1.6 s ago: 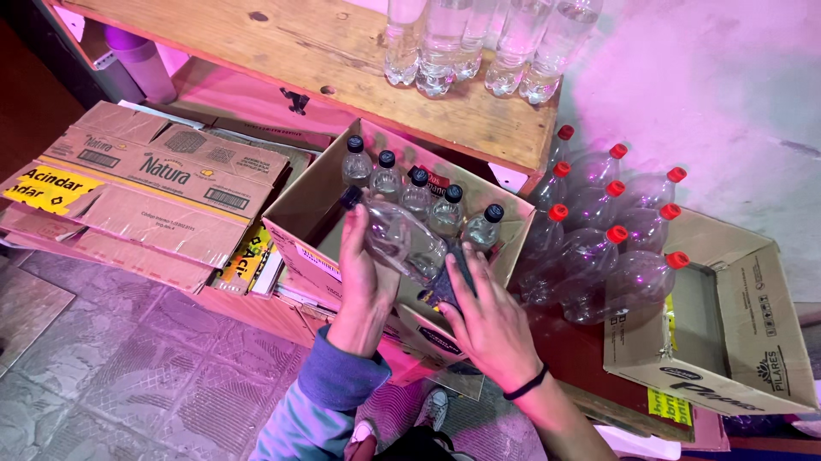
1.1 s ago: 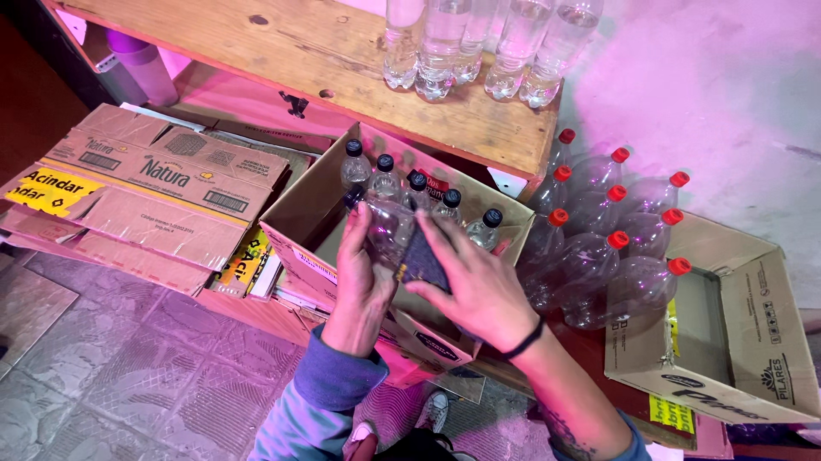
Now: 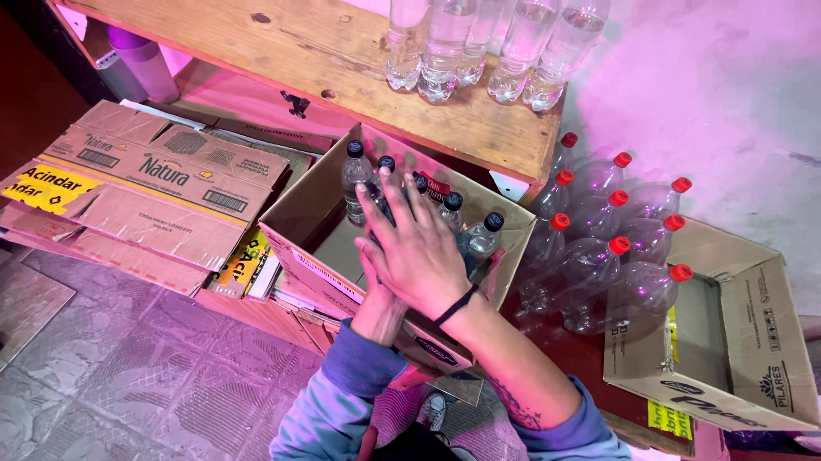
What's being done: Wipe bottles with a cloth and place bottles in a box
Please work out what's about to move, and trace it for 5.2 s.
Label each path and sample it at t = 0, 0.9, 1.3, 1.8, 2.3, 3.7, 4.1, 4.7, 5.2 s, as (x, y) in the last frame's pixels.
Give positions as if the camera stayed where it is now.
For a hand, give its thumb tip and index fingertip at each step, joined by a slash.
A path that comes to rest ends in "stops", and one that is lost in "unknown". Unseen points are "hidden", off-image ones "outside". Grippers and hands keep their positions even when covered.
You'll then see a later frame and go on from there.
dark blue cloth with yellow print: hidden (429, 253) (394, 231) (460, 275) (383, 228) (405, 235) (456, 280) (385, 233) (413, 250)
clear bottle with black cap: hidden (395, 232) (370, 217) (407, 224) (376, 213) (374, 218) (401, 225) (372, 215) (389, 229)
left hand: (367, 204)/(383, 175) (369, 205)/(373, 199) (351, 196)/(351, 195) (381, 202)/(393, 180) (378, 213)/(388, 189) (340, 193)/(337, 196) (366, 204)/(376, 184) (365, 209)/(376, 190) (370, 202)/(369, 199)
right hand: (371, 249)/(377, 196) (413, 278)/(412, 229) (377, 257)/(397, 204) (444, 302)/(457, 224) (374, 265)/(392, 202) (390, 262)/(391, 202) (435, 289)/(438, 219) (373, 250)/(388, 189) (401, 266)/(411, 211)

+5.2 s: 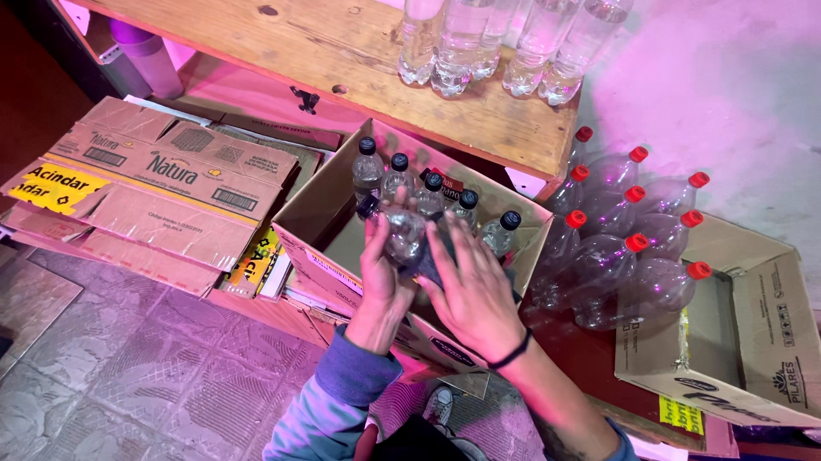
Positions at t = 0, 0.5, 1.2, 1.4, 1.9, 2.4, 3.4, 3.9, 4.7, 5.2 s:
dark blue cloth with yellow print: (431, 260) (445, 267) (470, 288) (481, 303) (386, 237) (417, 262) (442, 276) (449, 297) (529, 314) (510, 310)
clear bottle with black cap: (405, 238) (409, 248) (417, 230) (412, 238) (378, 223) (395, 238) (401, 242) (410, 233) (489, 274) (489, 280)
left hand: (387, 212)/(384, 207) (381, 221)/(381, 212) (380, 208)/(378, 191) (378, 210)/(386, 161) (381, 220)/(388, 204) (375, 212)/(387, 196) (365, 215)/(361, 208) (398, 201)/(374, 189) (508, 267)/(506, 239) (503, 279)/(508, 250)
right hand: (419, 276)/(429, 220) (431, 294)/(436, 244) (453, 296)/(468, 232) (457, 302)/(459, 248) (371, 251)/(387, 192) (404, 276)/(412, 217) (430, 292)/(432, 240) (445, 277)/(443, 235) (553, 299)/(553, 271) (504, 314)/(502, 293)

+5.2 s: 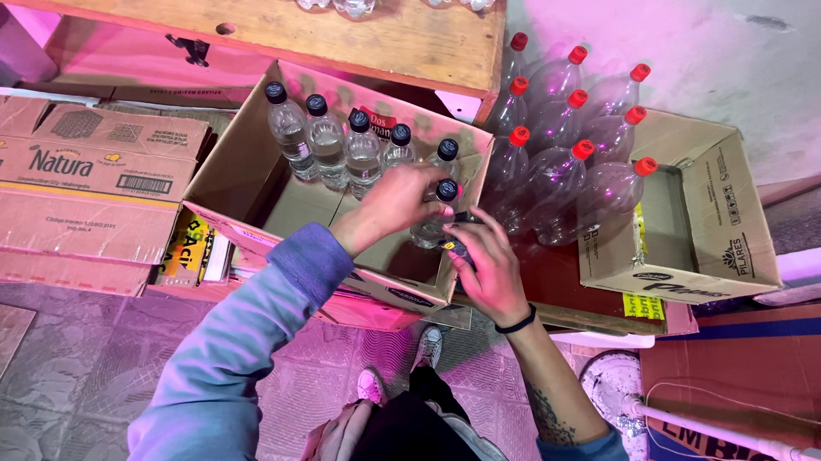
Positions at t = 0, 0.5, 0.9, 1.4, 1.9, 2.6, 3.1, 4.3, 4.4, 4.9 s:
dark blue cloth with yellow print: (458, 243) (470, 238) (473, 205) (466, 188) (468, 200) (415, 158) (412, 264) (411, 241) (408, 239) (400, 229)
clear bottle with black cap: (355, 6) (355, 6) (355, 6) outside outside (347, 174) (357, 209) (355, 193) (351, 188) (341, 187)
left hand: (449, 214)/(449, 182) (421, 158)/(415, 122) outside outside outside (315, 137)/(312, 106) (311, 182)/(316, 153) (330, 169)/(327, 158) (314, 166)/(317, 155) (290, 179)/(303, 145)
right hand: (452, 249)/(447, 228) (463, 222)/(459, 197) (477, 147)/(469, 131) (460, 136)/(446, 121) (464, 138)/(451, 122) (461, 122)/(454, 39) (392, 268)/(392, 205) (394, 245)/(389, 182) (387, 244)/(375, 180) (379, 242)/(404, 208)

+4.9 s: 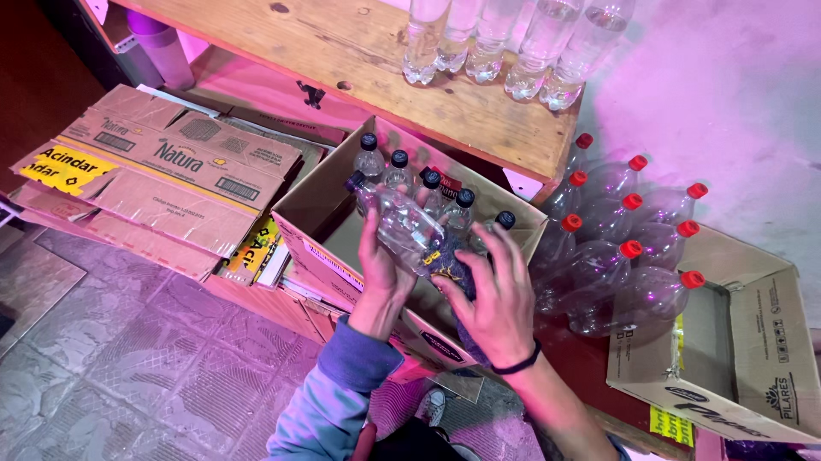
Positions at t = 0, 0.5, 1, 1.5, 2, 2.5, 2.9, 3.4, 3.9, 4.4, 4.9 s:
dark blue cloth with yellow print: (454, 275) (397, 232) (394, 224) (415, 231) (445, 278) (445, 291) (389, 229) (393, 219) (413, 232) (454, 280) (441, 299)
clear bottle with black cap: (404, 228) (381, 209) (377, 205) (391, 215) (408, 233) (405, 245) (374, 209) (375, 213) (384, 229) (410, 233) (401, 241)
left hand: (370, 211)/(385, 186) (371, 213)/(390, 189) (378, 215)/(381, 197) (386, 210)/(383, 198) (388, 220)/(391, 207) (386, 220)/(391, 194) (367, 210)/(389, 194) (370, 202)/(377, 203) (372, 201)/(368, 208) (373, 208)/(376, 208) (371, 211)/(385, 192)
right hand: (433, 282)/(461, 258) (400, 265)/(390, 221) (396, 251)/(391, 206) (410, 265)/(404, 223) (436, 301)/(439, 234) (437, 313)/(444, 260) (385, 262)/(381, 217) (388, 252)/(378, 210) (403, 269)/(397, 224) (442, 299)/(449, 238) (430, 312)/(442, 261)

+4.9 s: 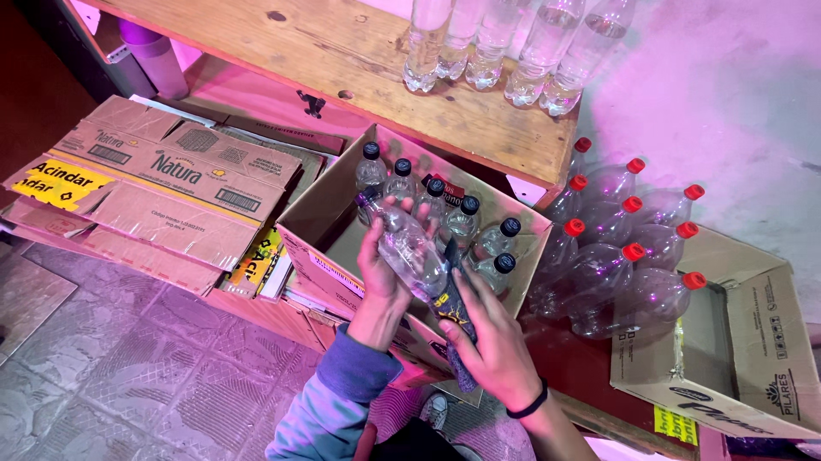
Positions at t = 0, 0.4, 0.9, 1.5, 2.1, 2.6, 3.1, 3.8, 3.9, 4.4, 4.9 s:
dark blue cloth with yellow print: (454, 307) (405, 245) (397, 233) (393, 235) (480, 290) (433, 280) (443, 285) (407, 242) (395, 234) (467, 276) (459, 292)
clear bottle with black cap: (410, 250) (386, 224) (374, 219) (370, 215) (420, 226) (397, 229) (405, 241) (383, 221) (371, 217) (420, 235) (415, 249)
left hand: (380, 220)/(393, 200) (386, 221)/(397, 206) (381, 216)/(383, 215) (373, 214)/(382, 210) (386, 210)/(383, 189) (382, 219)/(374, 194) (371, 219)/(372, 202) (381, 224)/(369, 212) (371, 220)/(364, 211) (417, 222)/(400, 193) (386, 225)/(387, 202)
right hand: (443, 321)/(453, 269) (399, 274)/(398, 222) (393, 264)/(384, 220) (395, 267)/(381, 223) (464, 293)/(480, 246) (409, 265)/(416, 212) (432, 293)/(437, 251) (406, 277)/(400, 233) (395, 272)/(385, 221) (436, 287)/(433, 214) (461, 309)/(457, 268)

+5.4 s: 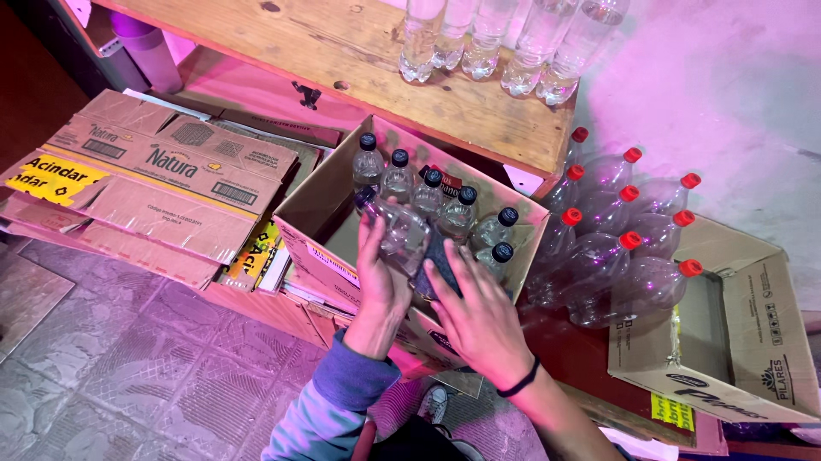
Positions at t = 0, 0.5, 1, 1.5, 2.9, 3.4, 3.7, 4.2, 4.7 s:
dark blue cloth with yellow print: (439, 266) (448, 287) (469, 307) (468, 311) (447, 286) (459, 295) (466, 284) (571, 241) (471, 299)
clear bottle with black cap: (403, 237) (419, 235) (450, 233) (449, 251) (456, 241) stops
clear bottle with black cap: (419, 35) (419, 35) (419, 35) (419, 35) outside outside (411, 92) (425, 246) (418, 256)
left hand: (378, 219)/(379, 201) (427, 215)/(406, 188) (470, 237)/(469, 200) (462, 251)/(464, 223) outside outside (404, 67)/(401, 16) (396, 221)/(406, 181) (385, 238)/(401, 222)
right hand: (430, 299)/(417, 258) (438, 259)/(434, 223) (477, 319)/(467, 299) (478, 319)/(468, 300) (457, 288)/(443, 270) (466, 284)/(451, 264) (479, 276)/(470, 253) (613, 265)/(638, 226) (462, 335)/(464, 280)

